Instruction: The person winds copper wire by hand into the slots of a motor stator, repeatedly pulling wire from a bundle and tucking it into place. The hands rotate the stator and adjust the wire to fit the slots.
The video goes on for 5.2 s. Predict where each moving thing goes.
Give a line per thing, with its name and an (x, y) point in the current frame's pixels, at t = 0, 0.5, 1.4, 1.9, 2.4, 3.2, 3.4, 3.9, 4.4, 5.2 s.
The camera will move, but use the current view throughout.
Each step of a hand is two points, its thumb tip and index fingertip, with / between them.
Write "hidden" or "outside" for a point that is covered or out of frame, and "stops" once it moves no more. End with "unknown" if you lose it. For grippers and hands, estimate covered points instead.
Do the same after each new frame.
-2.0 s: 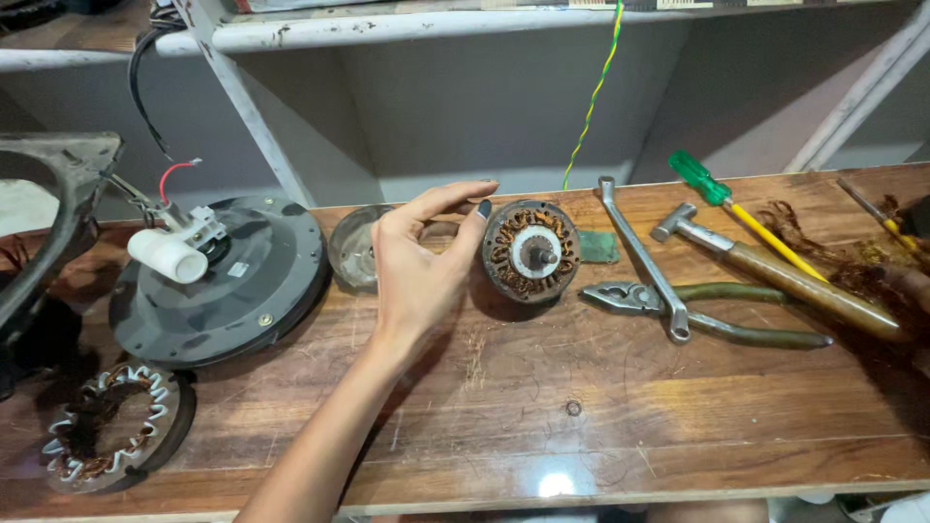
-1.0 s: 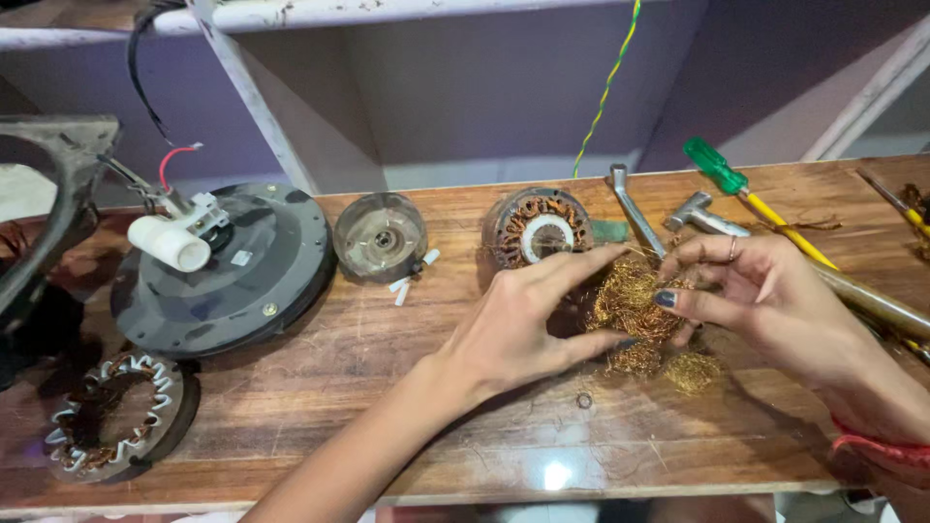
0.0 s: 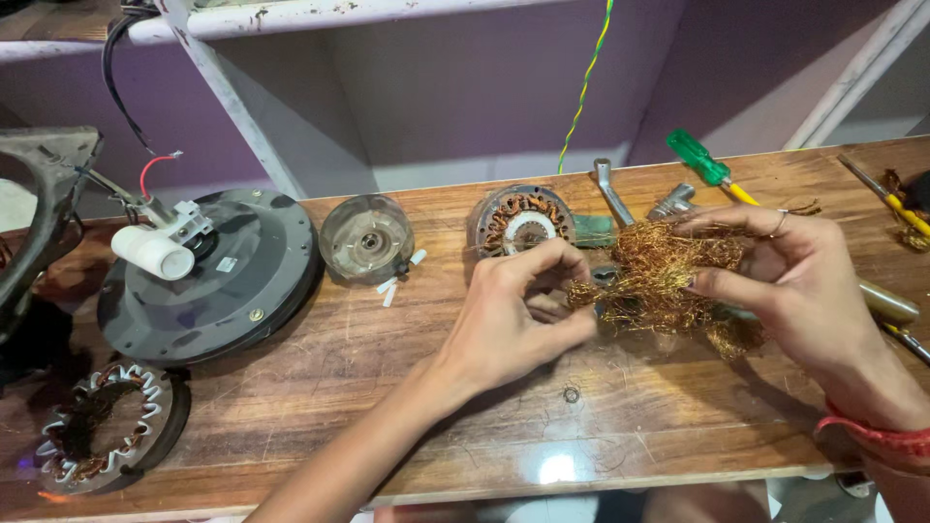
large tangled copper wire bundle: (661, 276) (641, 301) (617, 269) (751, 141) (859, 242) stops
small twisted copper wire strand: hidden hidden hidden hidden hidden (918, 104) (921, 47) (583, 255) (578, 250) (570, 256)
left hand: (583, 315)/(578, 287) (587, 312)/(594, 257) (629, 371)/(557, 182) (588, 305)/(581, 209) (588, 311)/(601, 233) (586, 308)/(601, 233) (585, 301)/(593, 221) (560, 264)/(572, 242) (543, 257)/(557, 240) (530, 248)/(537, 227)
right hand: (693, 280)/(684, 225) (663, 323)/(652, 233) (660, 260)/(640, 214) (828, 179)/(816, 167) outside (862, 137)/(872, 131) (836, 87)/(831, 72) (604, 256)/(593, 230) (609, 265)/(595, 244) (615, 264)/(599, 244)

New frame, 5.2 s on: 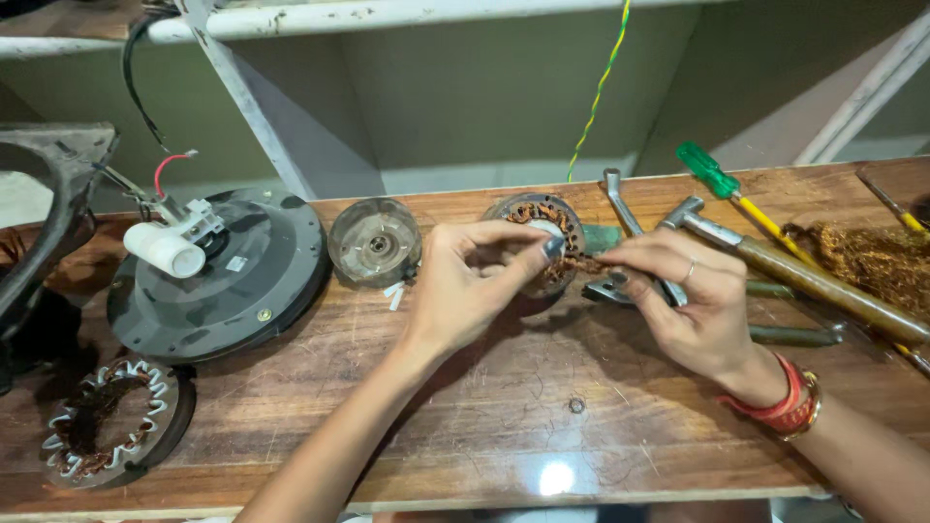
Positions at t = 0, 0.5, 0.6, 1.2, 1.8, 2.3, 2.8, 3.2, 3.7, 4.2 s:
small twisted copper wire strand: (584, 264) (580, 284) (584, 278) (592, 292) (584, 265) (580, 278) (582, 281) (581, 269) (583, 288) (581, 296)
left hand: (544, 255)/(551, 234) (551, 290)/(568, 254) (557, 295)/(575, 263) (547, 310)/(566, 281) (542, 265)/(541, 253) (554, 277)/(564, 270) (526, 280)/(560, 261) (552, 268)/(570, 239) (566, 289)/(581, 217) (575, 300)/(557, 249)
right hand: (629, 273)/(613, 253) (609, 295)/(603, 262) (610, 292)/(602, 269) (614, 287)/(601, 289) (619, 278)/(609, 262) (614, 291)/(602, 270) (611, 286)/(592, 284) (605, 298)/(588, 279) (602, 302)/(594, 286) (600, 300)/(594, 288)

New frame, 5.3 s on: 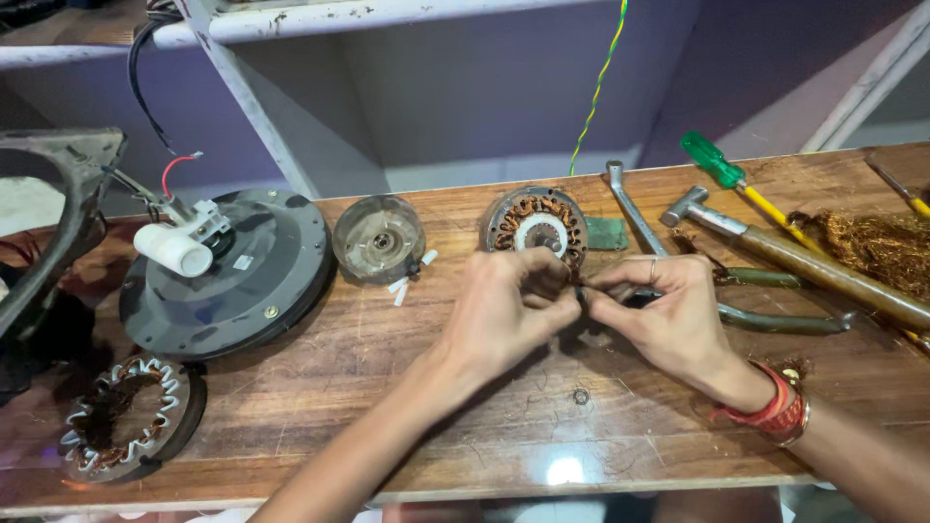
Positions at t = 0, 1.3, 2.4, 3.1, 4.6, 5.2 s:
small twisted copper wire strand: (577, 288) (588, 300) (591, 267) (578, 301) (582, 278) (580, 288)
left hand: (572, 299)/(568, 282) (584, 305)/(579, 277) (566, 285)/(578, 270) (571, 292)/(576, 285) (576, 297)/(577, 269) (577, 303)/(559, 264)
right hand: (594, 297)/(591, 286) (600, 282)/(590, 262) (618, 261)/(595, 245) (607, 280)/(593, 264) (598, 291)/(590, 269) (606, 287)/(613, 269)

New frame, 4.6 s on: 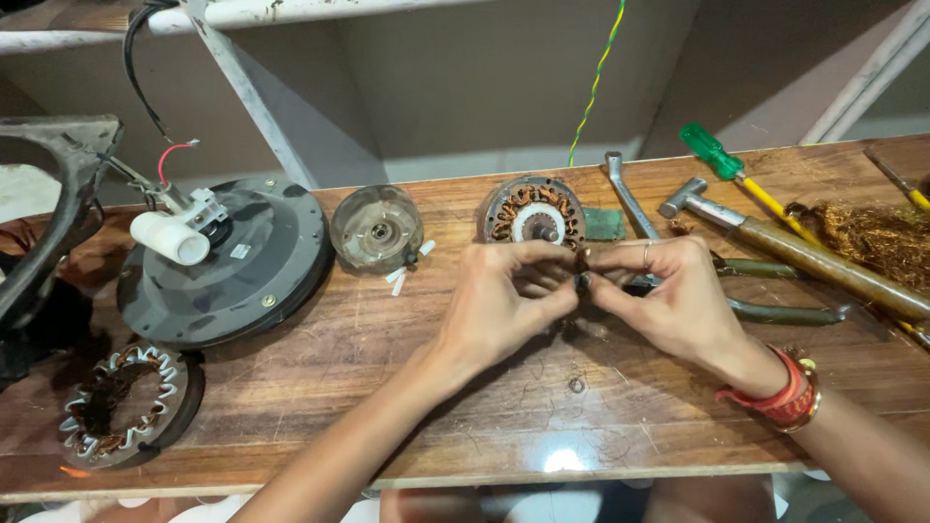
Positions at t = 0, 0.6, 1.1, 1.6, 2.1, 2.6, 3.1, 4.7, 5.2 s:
left hand: (574, 288)/(575, 260) (575, 293)/(557, 254) (575, 274)/(564, 255) (557, 254)/(564, 242) (546, 257)/(558, 240) (544, 276)/(557, 258) (553, 266)/(547, 245) (483, 187)/(478, 154) (541, 297)/(547, 170)
right hand: (596, 282)/(588, 260) (604, 278)/(611, 260) (602, 269)/(592, 250) (591, 282)/(575, 254) (609, 283)/(576, 273) (594, 312)/(571, 309) (601, 292)/(586, 268) unknown

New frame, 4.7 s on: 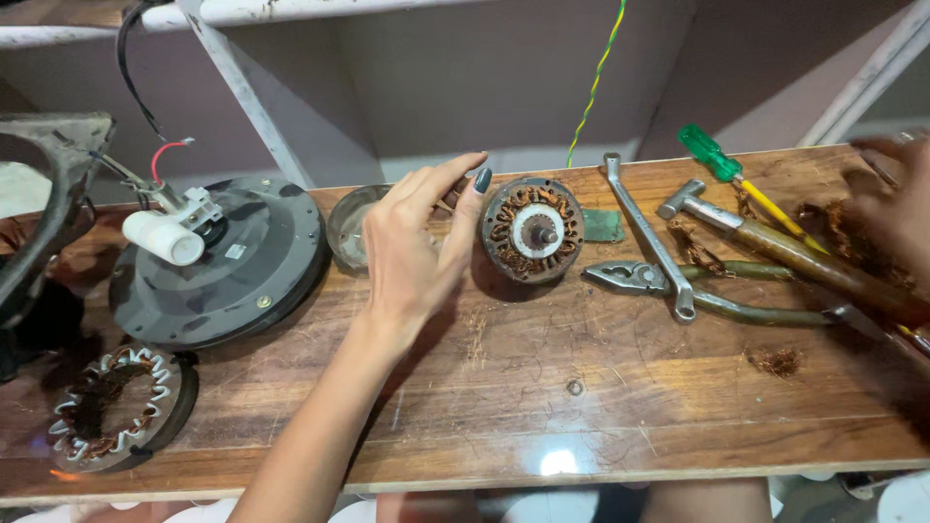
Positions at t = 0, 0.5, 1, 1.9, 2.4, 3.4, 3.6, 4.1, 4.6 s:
large tangled copper wire bundle: (865, 235) (865, 235) (870, 238) (676, 259) (659, 263) (734, 229) (838, 211) (920, 194) (875, 211)
left hand: (483, 187)/(478, 154) (540, 299)/(547, 170) (555, 292)/(549, 169) (637, 293)/(637, 207) (622, 268)/(635, 217) (607, 252)/(617, 220) (611, 259)/(614, 230) (604, 252)/(598, 225) (625, 276)/(637, 232)

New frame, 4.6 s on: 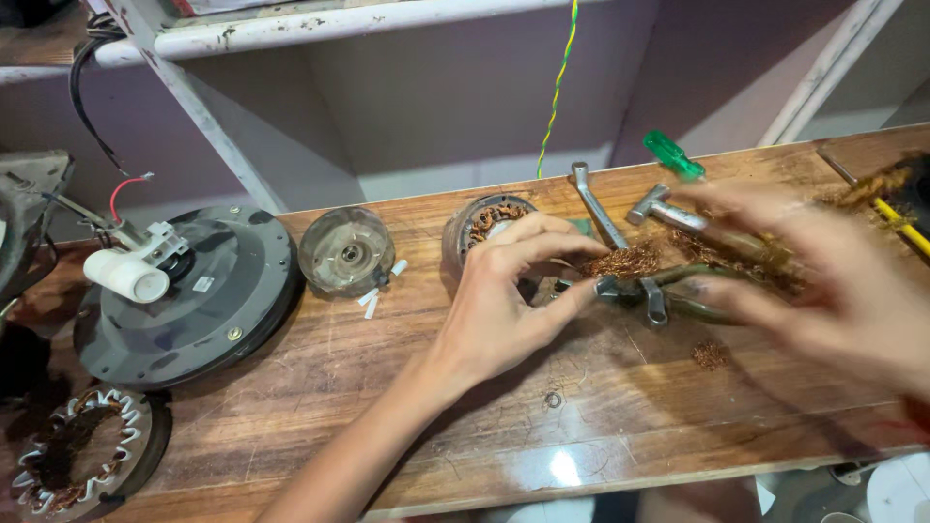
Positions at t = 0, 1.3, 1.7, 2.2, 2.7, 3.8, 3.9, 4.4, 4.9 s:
large tangled copper wire bundle: (821, 218) (804, 232) (878, 164) (772, 191) (901, 188) (736, 180) (716, 185) (778, 194) (818, 194)
small reddish copper wire hank: (625, 263) (628, 302) (644, 312) hidden hidden (625, 266) (616, 269) (559, 225) (288, 117)
left hand: (591, 291)/(600, 247) (603, 314)/(612, 286) (623, 321)/(637, 277) (754, 238)/(710, 167) (663, 258)/(682, 222) (621, 303)/(614, 230) (617, 293)/(616, 243) (544, 233)/(551, 215) (257, 132)/(276, 126)
right hand: (714, 283)/(688, 203) (840, 213)/(840, 179) (888, 179)/(888, 169) (794, 196)/(782, 155) (871, 228)/(886, 170) (644, 266)/(646, 237) (636, 281)/(639, 250) (801, 208)/(775, 183) (791, 180)/(767, 137)

